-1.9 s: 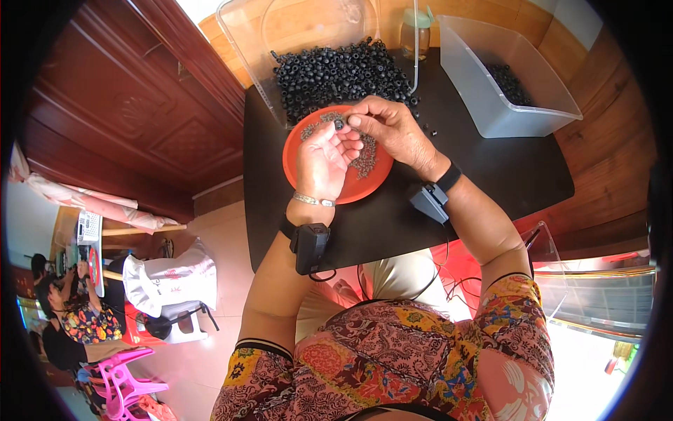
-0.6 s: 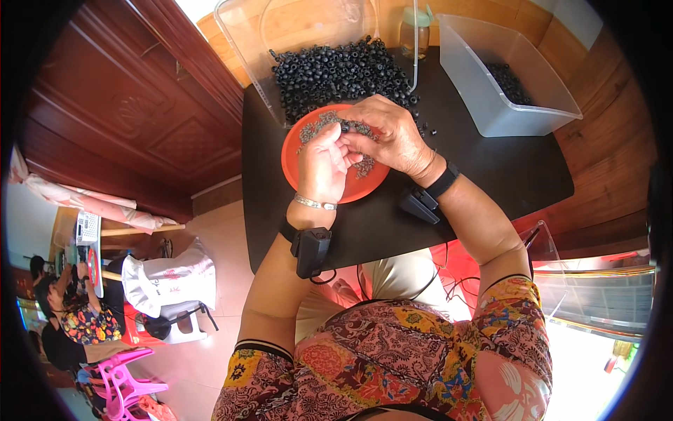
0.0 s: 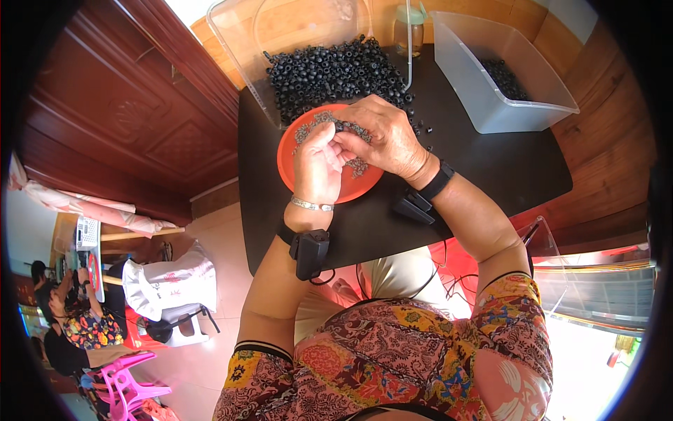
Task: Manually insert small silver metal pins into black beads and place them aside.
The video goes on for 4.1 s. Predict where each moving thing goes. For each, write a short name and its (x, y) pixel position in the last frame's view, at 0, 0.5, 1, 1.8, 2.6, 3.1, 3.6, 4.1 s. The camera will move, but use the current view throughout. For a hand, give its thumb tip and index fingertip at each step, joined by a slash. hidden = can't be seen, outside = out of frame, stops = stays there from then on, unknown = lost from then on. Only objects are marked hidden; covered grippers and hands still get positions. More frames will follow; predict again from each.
right hand: (343, 138)/(341, 117) (346, 135)/(339, 119) (345, 125)/(339, 116) (341, 141)/(338, 119) (344, 136)/(342, 115) (344, 137)/(342, 117) (343, 140)/(334, 125) (483, 38)/(487, 27)

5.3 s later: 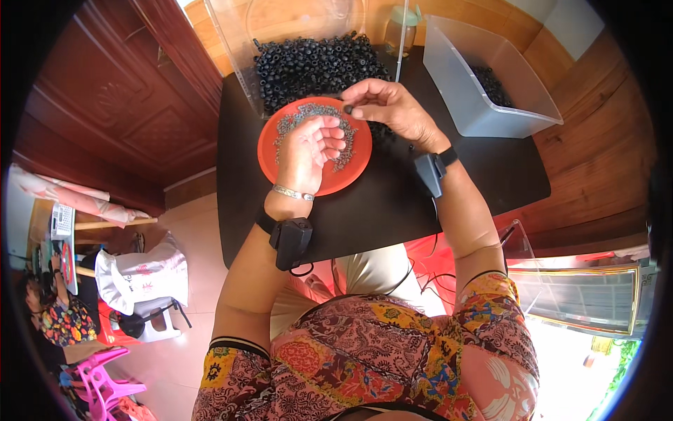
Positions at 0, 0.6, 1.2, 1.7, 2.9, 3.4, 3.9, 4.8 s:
black bead: (348, 108) (325, 118) (327, 116) (280, 106) (285, 106) (288, 107) (290, 108) (302, 112)
left hand: (314, 116)/(330, 124) (317, 116)/(336, 115) (317, 117)/(331, 121) (270, 105)/(289, 107) (277, 104)/(296, 108) (279, 105)/(297, 110) (281, 106)/(298, 110) (293, 110)/(309, 114)
right hand: (356, 113)/(345, 98) (333, 127)/(325, 106) (334, 122)/(335, 111) (333, 155)/(328, 152) (334, 134)/(330, 128) (332, 142)/(328, 140) (330, 132)/(324, 128) (329, 124)/(322, 119)

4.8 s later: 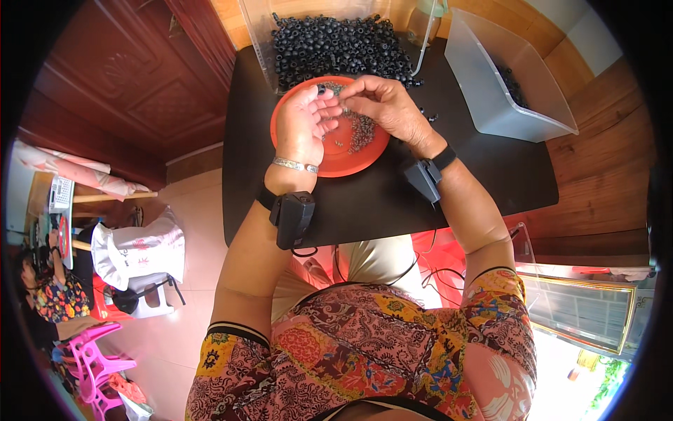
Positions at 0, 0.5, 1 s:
black bead: (321, 89) (347, 100) (338, 98)
left hand: (311, 86)/(327, 92) (338, 98)/(353, 106) (327, 94)/(341, 97)

